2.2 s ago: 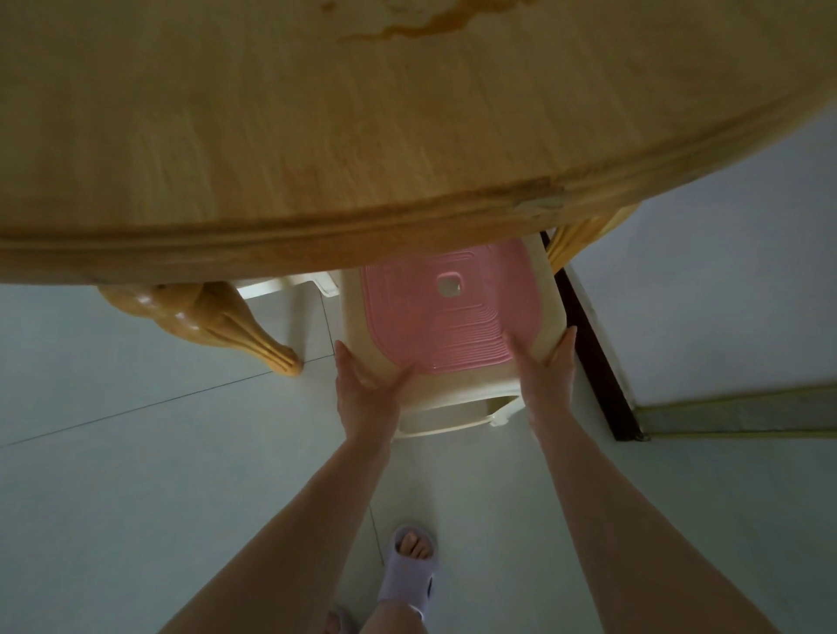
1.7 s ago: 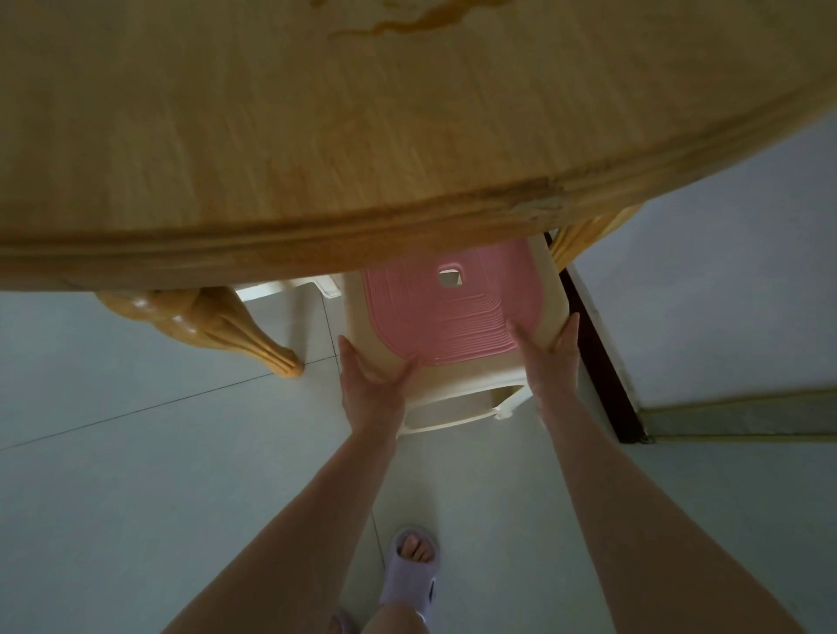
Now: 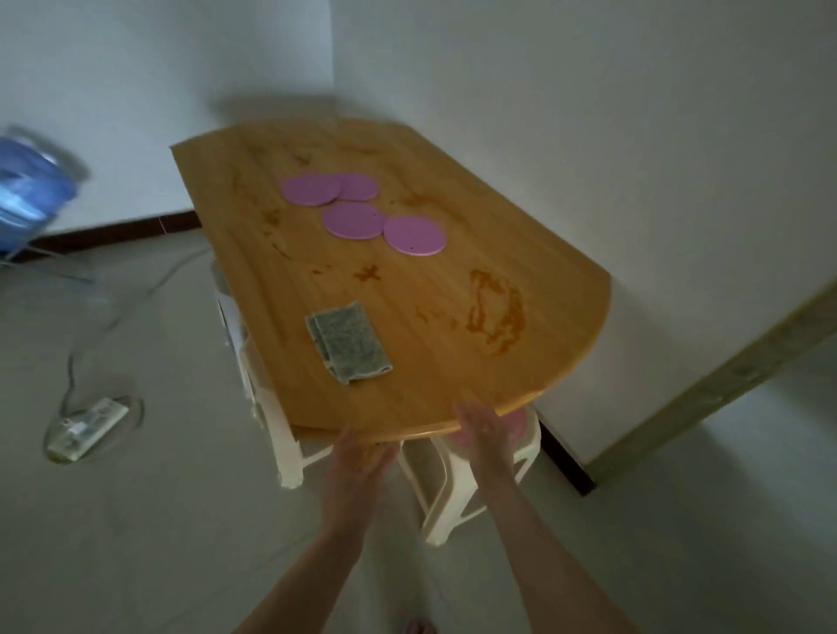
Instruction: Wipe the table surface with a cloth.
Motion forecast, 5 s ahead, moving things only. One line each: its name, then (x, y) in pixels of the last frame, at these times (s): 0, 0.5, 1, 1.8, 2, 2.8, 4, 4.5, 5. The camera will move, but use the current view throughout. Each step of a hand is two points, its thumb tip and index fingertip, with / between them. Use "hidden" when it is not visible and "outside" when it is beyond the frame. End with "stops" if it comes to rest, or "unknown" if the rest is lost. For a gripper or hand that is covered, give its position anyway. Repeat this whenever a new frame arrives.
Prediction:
folded gray-green cloth: (349, 342) (349, 342) (343, 340) (375, 350) (400, 355) (464, 337) (488, 300) (487, 295) (480, 314)
left hand: (399, 445)/(372, 422) (335, 318)/(316, 301) (313, 278)/(306, 275) (317, 294)/(315, 284) (334, 303)/(336, 296) (381, 316)/(374, 309) (435, 306)/(428, 300) stops

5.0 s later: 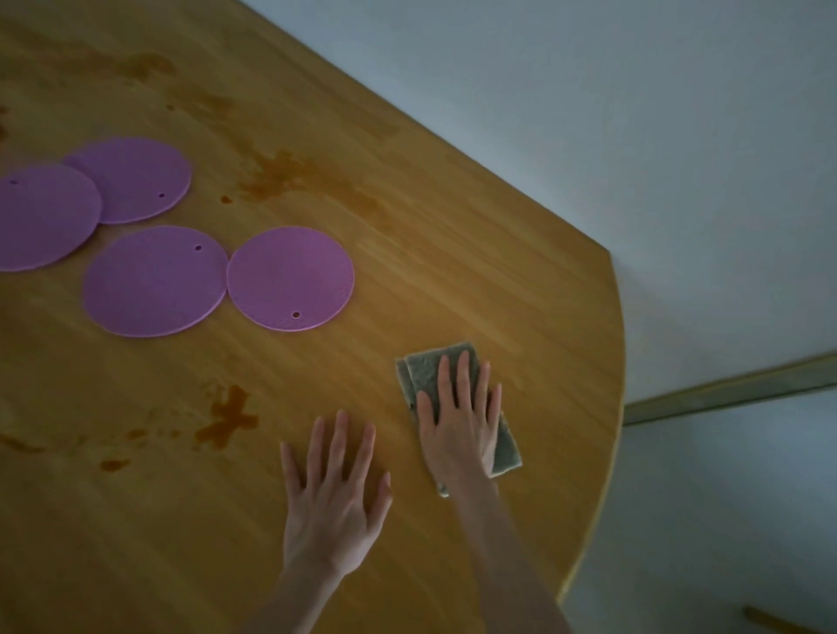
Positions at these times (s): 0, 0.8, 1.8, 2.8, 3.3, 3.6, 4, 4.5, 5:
folded gray-green cloth: (456, 417) (479, 449) (314, 454) (178, 472) (146, 481) (54, 464) outside outside outside
left hand: (386, 470)/(363, 437) (387, 479)/(364, 436) (201, 547)/(196, 490) (61, 544)/(69, 485) (28, 551)/(41, 489) outside outside outside outside
right hand: (427, 390)/(453, 352) (451, 416)/(483, 380) (272, 427)/(313, 380) (133, 447)/(192, 398) (110, 448)/(171, 399) (16, 423)/(88, 380) outside/(48, 360) outside/(32, 353) outside/(27, 332)

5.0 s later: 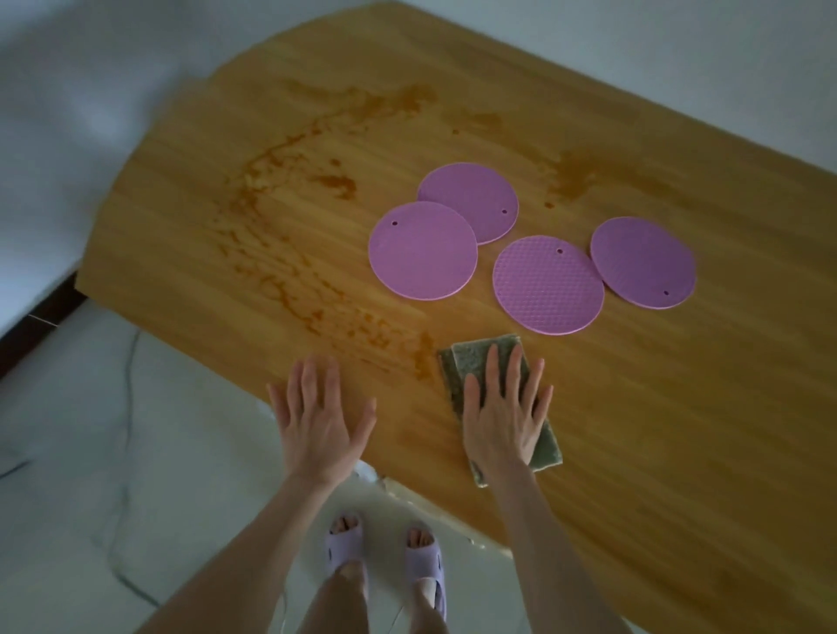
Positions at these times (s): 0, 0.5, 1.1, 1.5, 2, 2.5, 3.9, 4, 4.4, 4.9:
folded gray-green cloth: (497, 408) (449, 383) (382, 358) (339, 346) (306, 316) (254, 268) (236, 181) (231, 178) (207, 191) (174, 186)
left hand: (370, 397)/(327, 364) (328, 367)/(291, 334) (292, 351)/(267, 310) (244, 319)/(219, 281) (241, 316)/(222, 287) (189, 259)/(169, 234) (170, 227)/(155, 205) (169, 227)/(156, 206) (157, 253)/(143, 240) (172, 259)/(148, 246)
right hand: (473, 374)/(501, 341) (432, 346)/(469, 322) (359, 321)/(401, 302) (316, 308)/(359, 288) (279, 286)/(316, 264) (227, 240)/(259, 217) (208, 155)/(238, 135) (198, 154)/(228, 133) (172, 169)/(197, 144) (134, 177)/(146, 149)

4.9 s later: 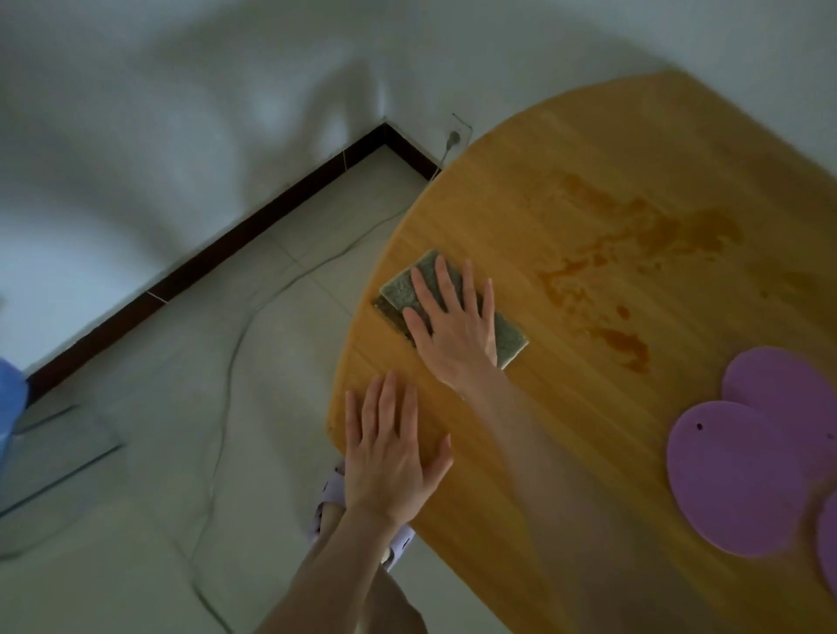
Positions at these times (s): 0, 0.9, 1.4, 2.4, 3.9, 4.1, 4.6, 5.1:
folded gray-green cloth: (449, 322) (428, 356) (448, 363) (569, 332) (557, 202) (570, 215) (576, 225) (621, 250)
left hand: (446, 430)/(402, 387) (474, 462)/(416, 426) (500, 477)/(451, 436) (507, 368)/(465, 331) (498, 266)/(468, 238) (494, 271)/(469, 237) (514, 264)/(492, 232) (548, 272)/(524, 238)
right hand: (408, 304)/(419, 262) (387, 360)/(383, 318) (412, 365)/(405, 320) (542, 301)/(563, 269) (533, 170)/(554, 152) (554, 183)/(579, 171) (555, 193)/(582, 181) (598, 214)/(620, 197)

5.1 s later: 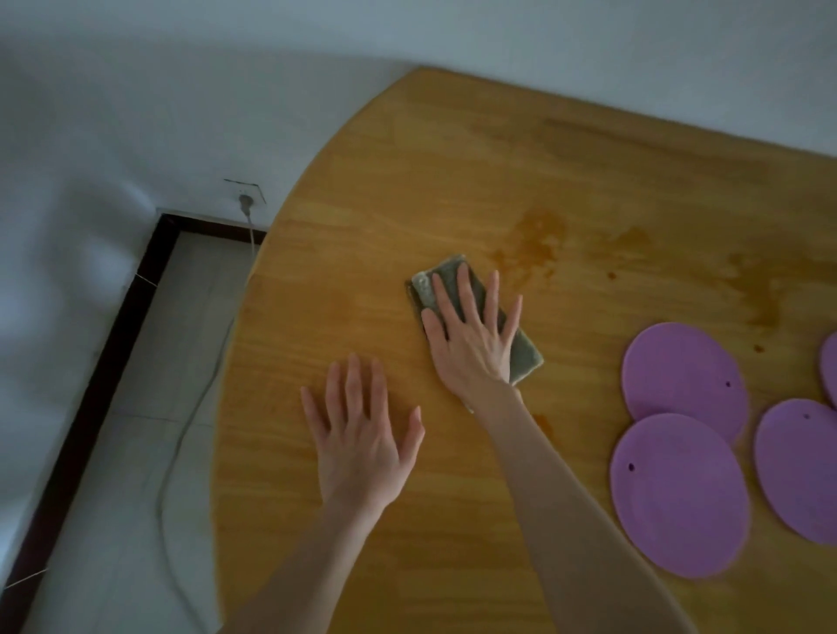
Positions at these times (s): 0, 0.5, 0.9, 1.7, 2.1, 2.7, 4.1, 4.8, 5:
folded gray-green cloth: (472, 329) (502, 284) (521, 271) (547, 257) (540, 338) (549, 406) (552, 353) (609, 285) (598, 273)
left hand: (414, 407)/(370, 368) (454, 364)/(415, 335) (469, 344)/(426, 314) (468, 344)/(425, 314) (467, 348)/(429, 314) (457, 411)/(428, 371) (468, 409)/(432, 371) (565, 386)/(511, 356) (562, 383)/(509, 355)
right hand: (427, 306)/(439, 266) (471, 259)/(481, 226) (489, 248)/(501, 212) (512, 231)/(528, 201) (503, 318)/(517, 282) (505, 385)/(528, 345) (522, 332)/(534, 291) (585, 262)/(591, 228) (569, 252)/(571, 218)

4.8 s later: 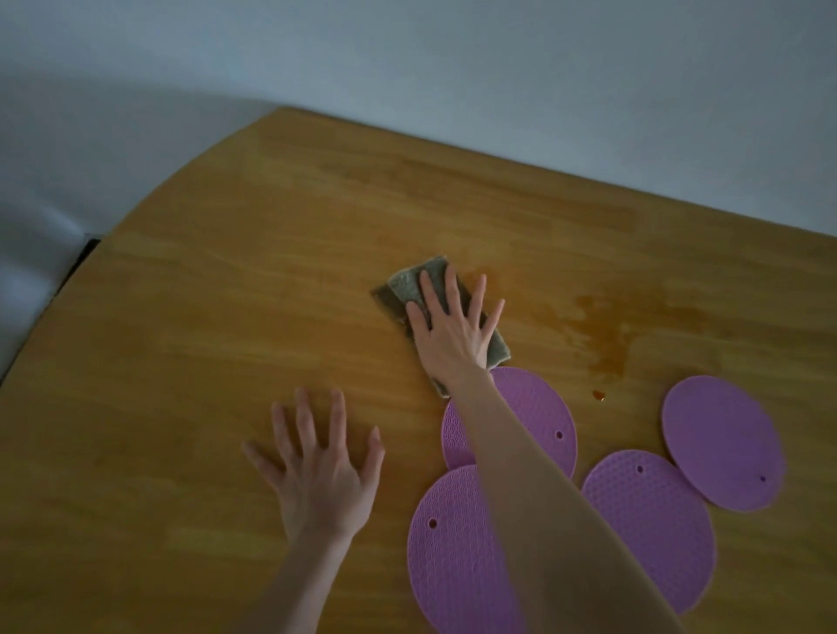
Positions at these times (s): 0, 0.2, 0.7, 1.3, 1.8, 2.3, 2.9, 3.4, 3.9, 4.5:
folded gray-green cloth: (441, 324) (430, 312) (474, 303) (522, 302) (590, 344) (624, 345) (657, 322) (710, 322) (616, 318) (600, 317)
left hand: (376, 431)/(335, 396) (375, 427)/(334, 395) (411, 413)/(379, 379) (529, 428)/(499, 391) (534, 426)/(502, 387) (533, 426)/(499, 389) (535, 425)/(502, 386) (535, 427)/(502, 388) (535, 425)/(503, 386) (539, 424)/(510, 387)
right hand: (411, 300)/(426, 266) (394, 289)/(405, 255) (443, 283)/(460, 253) (495, 282)/(508, 252) (567, 321)/(580, 289) (596, 328)/(611, 299) (642, 297)/(652, 273) (692, 294)/(708, 280) (586, 294)/(596, 269) (575, 293)/(587, 272)

